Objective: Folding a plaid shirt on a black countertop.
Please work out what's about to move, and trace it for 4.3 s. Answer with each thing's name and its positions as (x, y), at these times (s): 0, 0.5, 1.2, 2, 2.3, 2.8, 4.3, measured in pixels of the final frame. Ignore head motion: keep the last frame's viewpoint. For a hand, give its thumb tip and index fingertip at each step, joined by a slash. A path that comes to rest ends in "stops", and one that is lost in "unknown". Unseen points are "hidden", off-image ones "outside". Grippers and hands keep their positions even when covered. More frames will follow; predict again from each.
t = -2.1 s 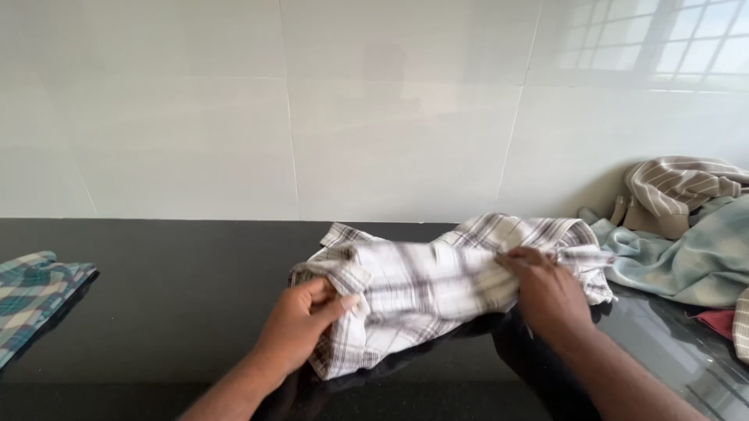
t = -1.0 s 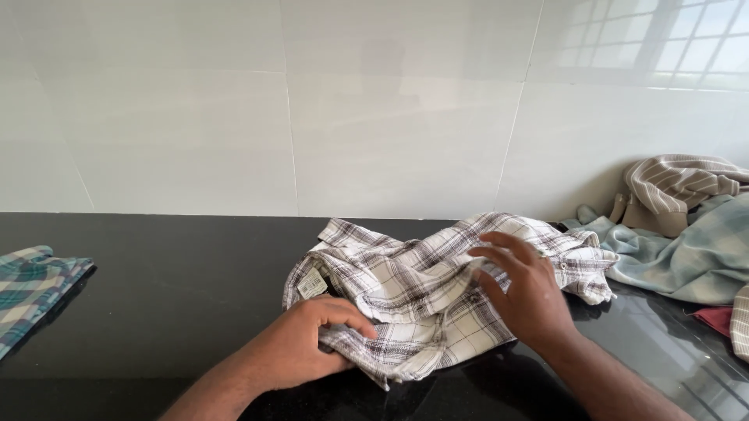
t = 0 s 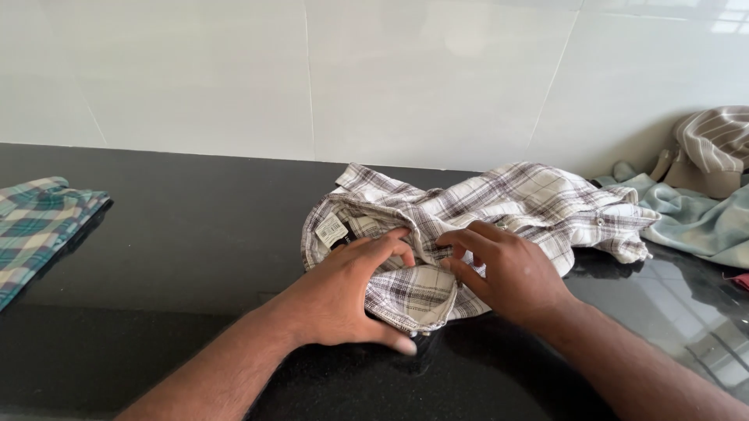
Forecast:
left hand: (407, 356)/(407, 272) (418, 338)/(410, 271) (402, 260)/(398, 253) (398, 260)/(399, 265) (398, 259)/(402, 269) (398, 262)/(400, 274) (404, 278)/(397, 247)
right hand: (443, 269)/(441, 242) (410, 239)/(421, 215) (447, 231)/(455, 222) (423, 244)/(411, 253) (418, 253)/(412, 254) (409, 271)/(413, 257) (415, 263)/(426, 246)

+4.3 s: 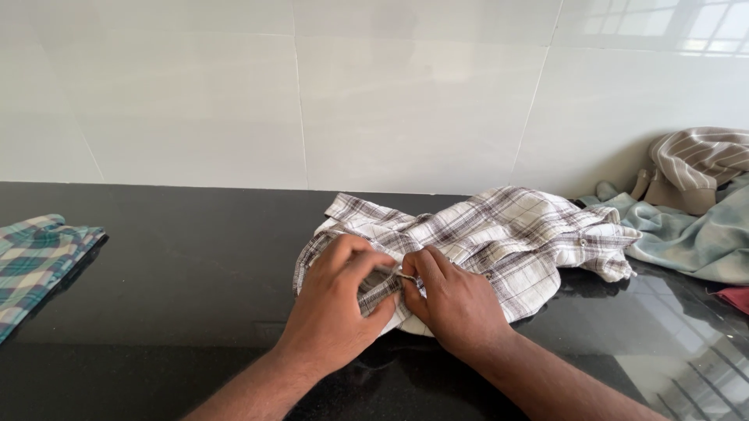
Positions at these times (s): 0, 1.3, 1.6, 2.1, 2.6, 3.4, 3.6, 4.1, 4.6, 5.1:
left hand: (395, 303)/(387, 272) (386, 290)/(380, 290) (387, 292)/(383, 294) (392, 294)/(388, 294) (393, 288)/(387, 291) (394, 288)/(389, 291) (393, 287)/(390, 289) (378, 280)/(379, 296) (382, 292)/(372, 302) (317, 260)/(322, 270)
right hand: (406, 287)/(415, 271) (402, 291)/(402, 277) (401, 292)/(403, 281) (405, 297)/(411, 280) (415, 275)/(415, 274) (415, 274)/(419, 273) (405, 282)/(407, 275) (424, 280)/(424, 271) (430, 308)/(421, 278) (425, 291)/(425, 279)

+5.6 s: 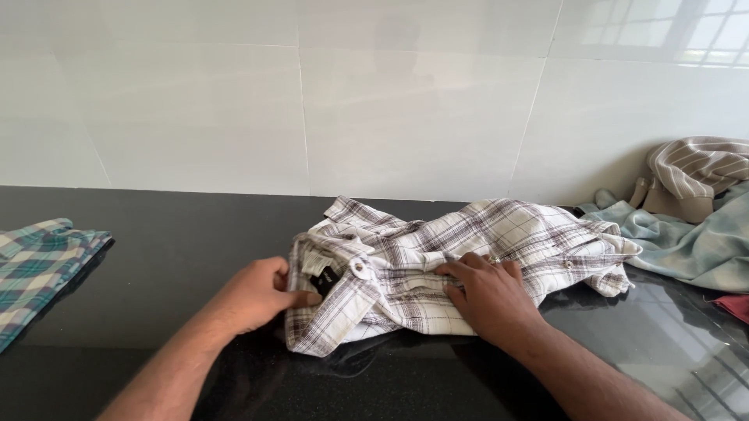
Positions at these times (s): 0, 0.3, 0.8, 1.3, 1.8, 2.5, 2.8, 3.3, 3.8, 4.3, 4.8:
white and brown plaid shirt: (451, 267) (440, 273) (435, 275) (434, 277) (431, 277) (432, 273) stops
left hand: (321, 300)/(294, 294) (268, 267)/(254, 251) (361, 276)/(313, 302) (356, 273)/(333, 290) (335, 306)/(291, 266) (381, 321)/(379, 296) (380, 308)/(379, 294) (380, 299)/(376, 298) (383, 310)/(379, 301) (385, 325)/(378, 301) (382, 325)/(378, 317)
right hand: (443, 289)/(441, 274) (476, 266)/(466, 260) (427, 298)/(441, 295) (425, 311)/(433, 294) (429, 305)/(443, 294) (407, 319)/(414, 307) (407, 317)/(412, 306) (390, 321)/(399, 305) (396, 314)/(404, 305) (394, 319)/(401, 303) (399, 319)/(405, 310)

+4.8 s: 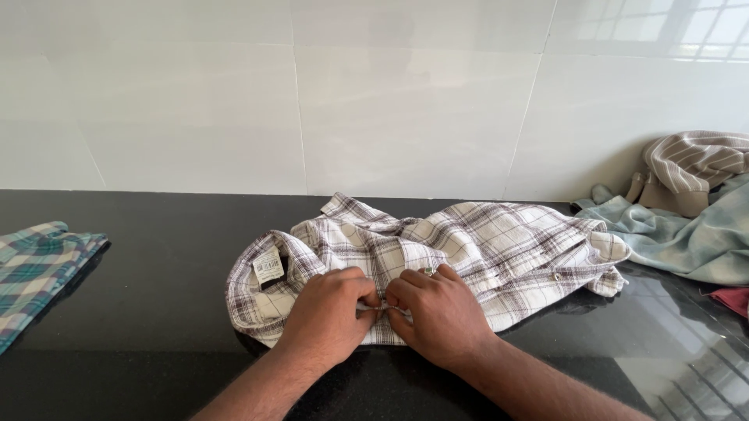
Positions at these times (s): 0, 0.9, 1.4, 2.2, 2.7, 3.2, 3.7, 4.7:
white and brown plaid shirt: (426, 265) (423, 270) (420, 268) (425, 270) (425, 270) (425, 279) (417, 260) (405, 260)
left hand: (375, 321)/(370, 314) (361, 326)/(374, 312) (374, 314)/(371, 299) (395, 321)/(385, 284) (398, 300)/(392, 280) (299, 260)/(261, 307) (268, 223)/(250, 217) (388, 301)/(394, 281)
right hand: (392, 315)/(398, 306) (404, 329)/(391, 320) (405, 313)/(403, 308) (454, 317)/(458, 300) (479, 276)/(487, 287) (484, 261)/(485, 247) (463, 262)/(478, 250) (486, 264)/(493, 239)

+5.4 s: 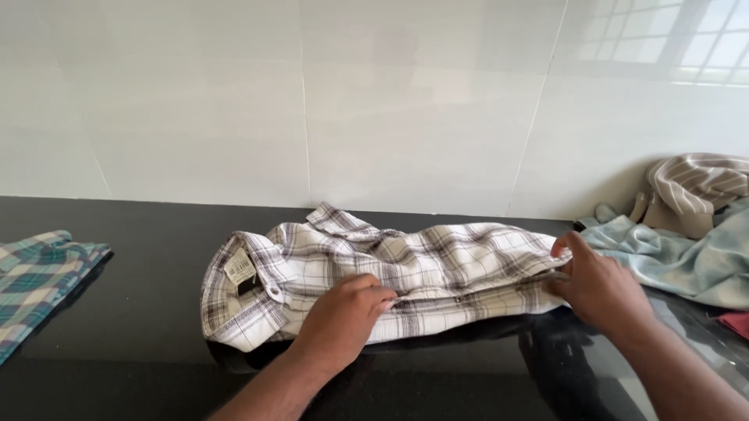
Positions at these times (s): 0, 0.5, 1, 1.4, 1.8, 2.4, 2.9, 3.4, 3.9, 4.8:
left hand: (391, 307)/(392, 301) (387, 304)/(386, 301) (388, 305)/(386, 294) (388, 305)/(385, 293) (386, 304)/(384, 290) (397, 314)/(392, 291) (395, 308)/(391, 293) (395, 312)/(391, 296) (396, 308)/(394, 289) (390, 335)/(385, 328)
right hand: (546, 286)/(559, 252) (407, 317)/(417, 309) (403, 319)/(405, 296) (404, 316)/(407, 295) (401, 310)/(405, 299) (408, 306)/(413, 299) (408, 308)/(408, 272) (411, 307)/(416, 298) (410, 306)/(418, 299) (407, 318)/(404, 311)

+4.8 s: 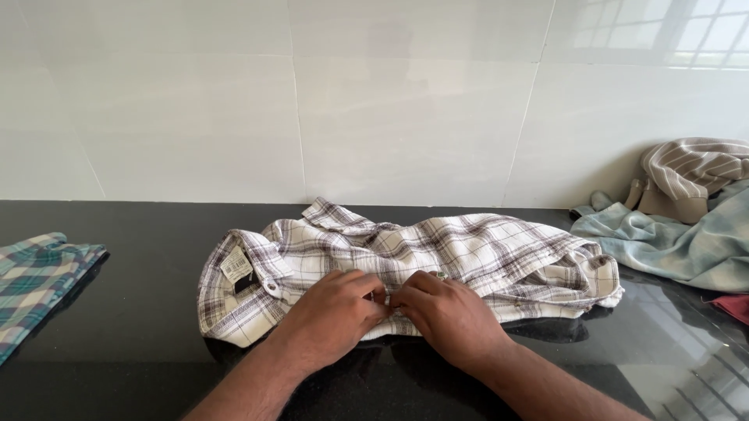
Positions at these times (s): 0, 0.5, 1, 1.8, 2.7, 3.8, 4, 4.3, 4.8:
white and brown plaid shirt: (405, 269) (402, 270) (404, 269) (407, 278) (381, 278) (377, 274) stops
left hand: (385, 329)/(380, 321) (386, 326)/(382, 319) (385, 321)/(384, 313) (289, 239)/(263, 256) (225, 266)/(192, 284) (394, 315)/(390, 300) (394, 302)/(387, 297) stops
right hand: (402, 311)/(399, 304) (406, 305)/(396, 296) (403, 309)/(406, 299) (432, 301)/(436, 298) (475, 306)/(478, 301) (448, 305)/(453, 283) (420, 305)/(428, 297) (399, 315)/(406, 303) (401, 308)/(413, 302)

